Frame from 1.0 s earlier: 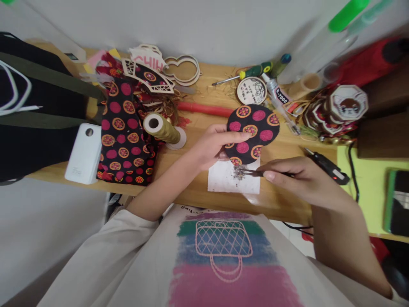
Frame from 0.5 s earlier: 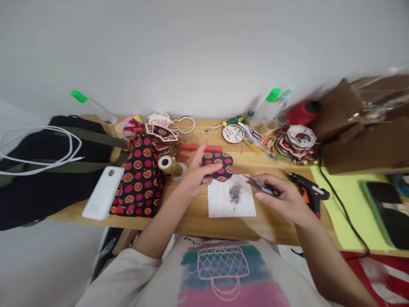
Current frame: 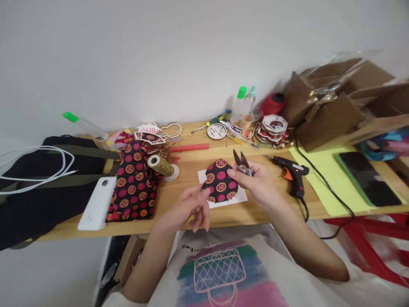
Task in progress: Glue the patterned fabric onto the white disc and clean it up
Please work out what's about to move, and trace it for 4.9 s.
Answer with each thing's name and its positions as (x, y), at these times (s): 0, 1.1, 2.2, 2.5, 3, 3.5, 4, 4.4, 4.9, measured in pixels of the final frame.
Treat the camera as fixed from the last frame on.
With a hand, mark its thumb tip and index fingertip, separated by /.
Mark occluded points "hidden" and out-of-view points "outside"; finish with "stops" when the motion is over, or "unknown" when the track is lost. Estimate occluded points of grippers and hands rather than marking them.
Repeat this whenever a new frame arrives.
gourd-shaped disc covered in black patterned fabric: (220, 182) (226, 190) (227, 185) (224, 179) (219, 167) (212, 165) (208, 168) (207, 169) (206, 171)
thread snips with black blades and blue handle: (243, 166) (245, 162) (246, 157) (240, 157) (245, 161) (249, 171) (239, 187) stops
left hand: (212, 188)/(210, 209) (220, 199)/(208, 213) (222, 193)/(210, 209) (219, 188)/(208, 204) (206, 163)/(216, 177) (215, 170)/(196, 147) (212, 171)/(199, 163) (211, 172)/(200, 165) (212, 174)/(199, 164)
right hand: (227, 172)/(232, 174) (229, 167)/(233, 172) (229, 161)/(232, 168) (231, 158)/(237, 171) (228, 168)/(228, 166) (251, 167)/(239, 177) (238, 179)/(233, 193) (235, 180)/(232, 194) (235, 182)/(237, 196)

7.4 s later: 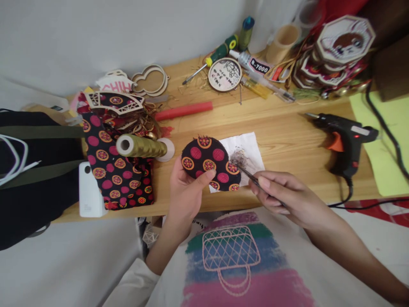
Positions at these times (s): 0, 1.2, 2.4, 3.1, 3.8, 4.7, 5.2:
left hand: (217, 169)/(198, 154) (219, 172)/(201, 153) (218, 169)/(201, 152) (221, 171)/(202, 152) (220, 171)/(203, 152) (223, 172)/(207, 154) (223, 172)/(208, 154)
right hand: (257, 179)/(259, 198) (257, 179)/(261, 197) (257, 176)/(262, 192) (258, 175)/(262, 194) (259, 176)/(265, 193) stops

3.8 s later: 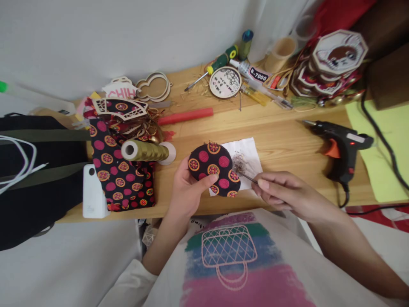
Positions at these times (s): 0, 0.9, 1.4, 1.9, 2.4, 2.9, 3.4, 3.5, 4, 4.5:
gourd-shaped disc covered in black patterned fabric: (214, 170) (217, 170) (217, 170) (216, 170) (217, 170) (217, 172) (228, 155) stops
left hand: (219, 176)/(203, 157) (222, 176)/(207, 159) (222, 176)/(208, 159) (222, 175)/(206, 158) (223, 176)/(208, 158) (222, 176)/(207, 157) (228, 155)/(224, 126) (232, 155)/(229, 125) (233, 156)/(237, 129) (232, 154)/(236, 128)
right hand: (257, 181)/(262, 198) (258, 182)/(262, 198) (256, 183)/(265, 198) (257, 180)/(260, 197) (256, 181)/(262, 198) (258, 180)/(264, 197) (262, 183)/(274, 195) stops

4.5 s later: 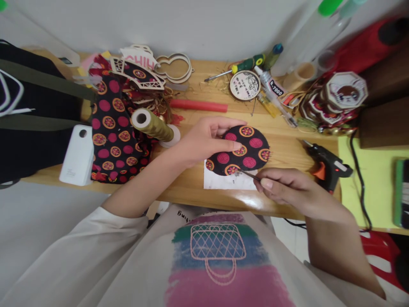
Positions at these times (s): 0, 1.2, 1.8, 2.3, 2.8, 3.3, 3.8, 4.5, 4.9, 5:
right hand: (262, 181)/(269, 197) (261, 182)/(266, 195) (256, 186)/(264, 198) (257, 186)/(257, 192) (256, 186)/(262, 195) (256, 185)/(256, 191) (255, 187)/(258, 194) (249, 184)/(254, 194) (258, 187)/(255, 194) (258, 186)/(255, 193)

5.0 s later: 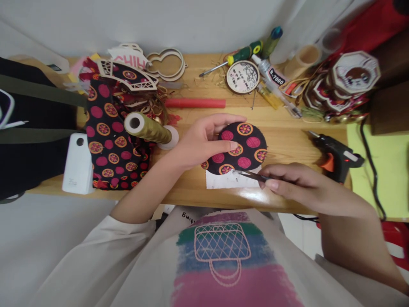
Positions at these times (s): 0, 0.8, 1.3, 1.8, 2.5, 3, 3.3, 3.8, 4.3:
gourd-shaped disc covered in black patterned fabric: (236, 148) (236, 150) (235, 148) (208, 132) (225, 171) (232, 178) (232, 175) stops
left hand: (241, 148)/(250, 123) (240, 149)/(250, 125) (238, 145)/(245, 122) (213, 124)/(225, 110) (219, 171)/(209, 152) (227, 171)/(216, 158) (228, 169)/(215, 157) (226, 170)/(211, 161) (224, 168)/(208, 160)

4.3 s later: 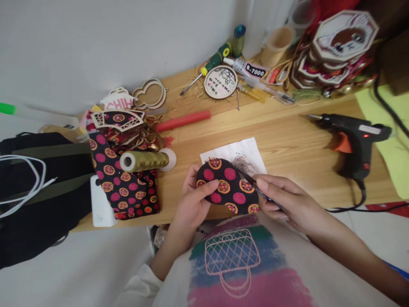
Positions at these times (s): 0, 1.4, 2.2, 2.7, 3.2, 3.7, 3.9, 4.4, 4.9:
gourd-shaped disc covered in black patterned fabric: (227, 187) (229, 188) (230, 190) (229, 190) (231, 192) (230, 192) (230, 194) (229, 193) (208, 204)
thread snips with black blades and blue handle: (257, 186) (256, 185) (255, 186) (256, 186) (256, 186) (256, 186) (255, 186) (253, 185) (246, 188)
left hand: (218, 182)/(203, 176) (223, 184)/(206, 180) (223, 186)/(208, 181) (223, 186)/(207, 182) (225, 187)/(209, 183) (223, 187)/(208, 183) (224, 189)/(209, 183) (223, 189)/(208, 183) (200, 197)/(197, 180)
right hand: (255, 180)/(271, 197) (253, 180)/(269, 198) (252, 182)/(267, 200) (254, 183)/(270, 200) (255, 183)/(272, 201) (254, 184)/(271, 201) (254, 184)/(268, 202) (251, 182)/(266, 200) (237, 193)/(246, 195)

